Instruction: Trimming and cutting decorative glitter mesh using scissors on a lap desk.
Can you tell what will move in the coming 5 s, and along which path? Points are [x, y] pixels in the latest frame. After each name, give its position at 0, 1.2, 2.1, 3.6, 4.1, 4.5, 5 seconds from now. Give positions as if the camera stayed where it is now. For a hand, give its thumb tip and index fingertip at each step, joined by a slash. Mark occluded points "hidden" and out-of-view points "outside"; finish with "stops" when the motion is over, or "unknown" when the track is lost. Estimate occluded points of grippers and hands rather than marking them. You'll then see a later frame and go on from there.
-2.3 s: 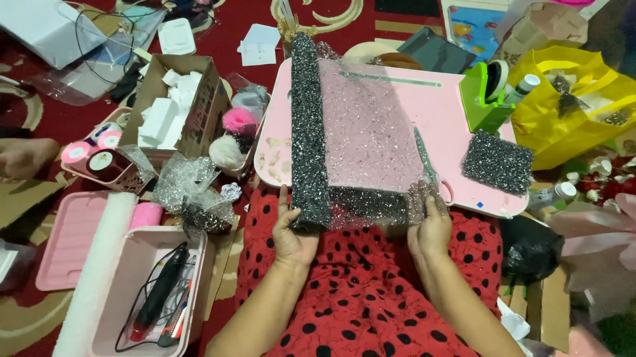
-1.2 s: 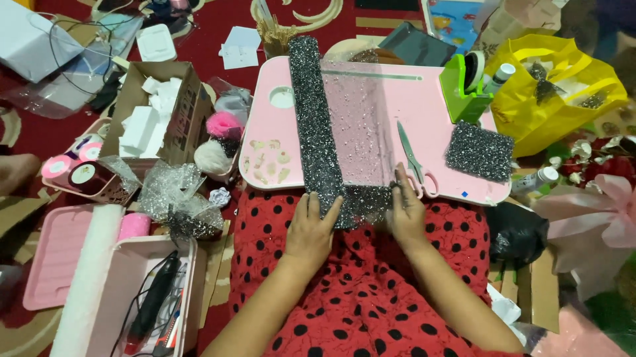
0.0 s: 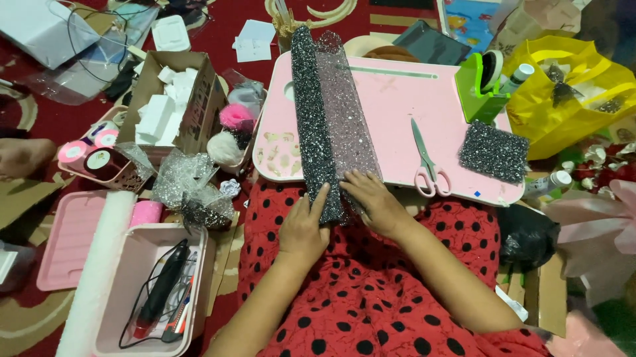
roll of black glitter mesh: [316, 127] [310, 129] [315, 122] [310, 111] stops
left hand: [321, 223]/[328, 187] [304, 230]/[293, 191] [286, 201]/[290, 175] [241, 170]/[253, 152] [238, 177]/[249, 150] [267, 187]/[235, 163] [250, 176]/[228, 160]
right hand: [357, 205]/[341, 184] [383, 175]/[387, 163] [404, 187]/[423, 165] [391, 204]/[387, 179] [383, 198]/[377, 178] [379, 198]/[376, 178] [369, 192]/[363, 186]

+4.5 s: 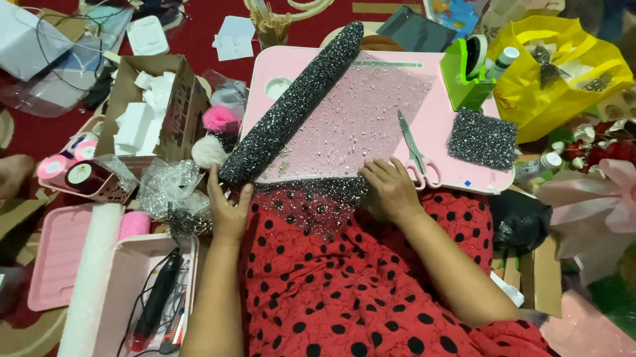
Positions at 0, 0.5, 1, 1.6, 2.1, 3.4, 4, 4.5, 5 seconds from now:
left hand: [251, 189]/[216, 167] [234, 179]/[209, 164] [326, 212]/[308, 182] [308, 217]/[317, 195] [270, 216]/[275, 201] [244, 190]/[240, 189] [243, 195]/[242, 198] stops
right hand: [367, 192]/[362, 171] [355, 187]/[348, 181] [353, 187]/[348, 180] [376, 161]/[372, 156] [426, 111]/[417, 101] [386, 68]/[394, 71] [380, 71]/[392, 74] stops

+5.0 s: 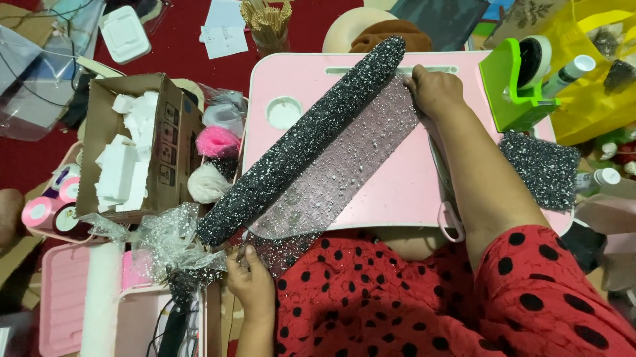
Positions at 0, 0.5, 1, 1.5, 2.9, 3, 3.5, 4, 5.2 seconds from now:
roll of black glitter mesh: [302, 141] [303, 139] [304, 142] [300, 142] [329, 166] [328, 166] [309, 186] [310, 167] [311, 162]
left hand: [250, 251]/[253, 254] [250, 247]/[252, 250] [252, 245]/[252, 251] [251, 242]/[250, 245] [293, 265]/[264, 220] [301, 278]/[271, 229] [333, 277]/[284, 229] [338, 258]/[283, 209] [359, 263]/[362, 254]
right hand: [405, 78]/[420, 81] [406, 77]/[421, 80] [408, 78]/[424, 83] [352, 155]/[354, 117] [352, 267]/[336, 227] [360, 259]/[339, 228] [384, 236]/[348, 222] [390, 207]/[355, 189] [381, 181]/[366, 156]

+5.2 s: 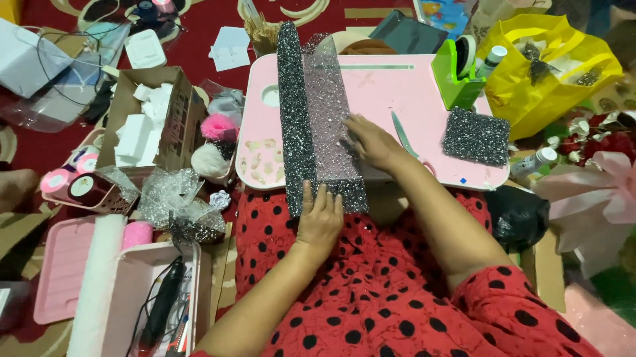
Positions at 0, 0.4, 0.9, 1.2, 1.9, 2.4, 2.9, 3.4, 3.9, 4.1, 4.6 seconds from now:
right hand: [355, 142]/[342, 122] [315, 112]/[333, 87] [313, 122]/[325, 101] [314, 122]/[325, 102] [315, 102]/[326, 79] [310, 85]/[324, 66] [309, 69]/[324, 53] [309, 80]/[325, 61] [323, 163]/[341, 137] [345, 219]/[352, 189] [363, 202]/[357, 207]

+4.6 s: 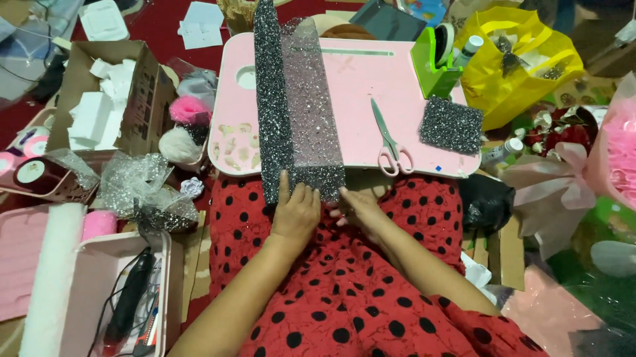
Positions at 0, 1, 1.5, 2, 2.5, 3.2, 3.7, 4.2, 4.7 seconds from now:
roll of black glitter mesh: [273, 102] [277, 105] [279, 104] [277, 104] [281, 108] [292, 107] [290, 114] stops
pink-handled scissors: [389, 142] [389, 142] [391, 145] [396, 157] [407, 177] [405, 241] [397, 233] [392, 231] [390, 229]
left hand: [313, 193]/[314, 192] [329, 185]/[331, 191] [338, 183]/[334, 188] [337, 186]/[334, 193] [341, 182]/[333, 189] [349, 179]/[347, 191] [342, 184]/[342, 198] [333, 197]/[335, 205] [328, 200]/[326, 209]
right hand: [341, 190]/[336, 194] [341, 191]/[343, 204] [385, 162]/[404, 161] [394, 177]/[415, 182] [406, 195]/[402, 197] [451, 243]/[402, 275] [441, 233]/[393, 265] [434, 231]/[389, 263] [431, 230]/[385, 262]

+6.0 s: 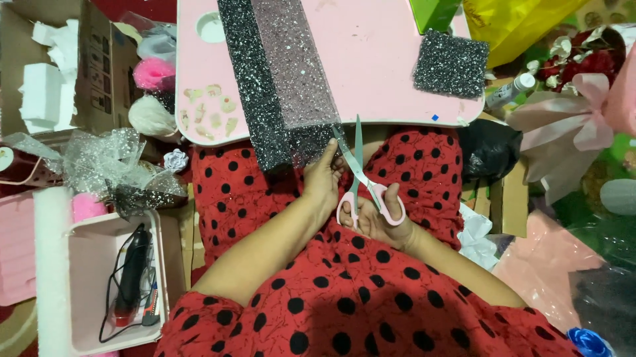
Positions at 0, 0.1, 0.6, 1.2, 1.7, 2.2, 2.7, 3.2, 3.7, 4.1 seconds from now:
pink-handled scissors: [360, 178] [358, 177] [353, 176] [348, 162] [341, 155] [336, 150] [337, 136] [344, 135] [343, 135] [339, 133]
left hand: [337, 138]/[336, 154] [336, 139]/[335, 155] [334, 144]/[335, 156] [335, 145]/[337, 161] [332, 151]/[328, 164] [330, 151]/[326, 167] [309, 163]/[324, 184] [317, 164]/[325, 133] [312, 156]/[318, 131] [312, 163]/[315, 138]
right hand: [398, 184]/[342, 208] [393, 183]/[339, 205] [380, 183]/[344, 204] [377, 164]/[335, 190] [366, 152]/[331, 179] [355, 149]/[328, 174] [364, 129]/[327, 161] [370, 131]/[334, 163] [369, 130]/[335, 164] [365, 129]/[330, 160]

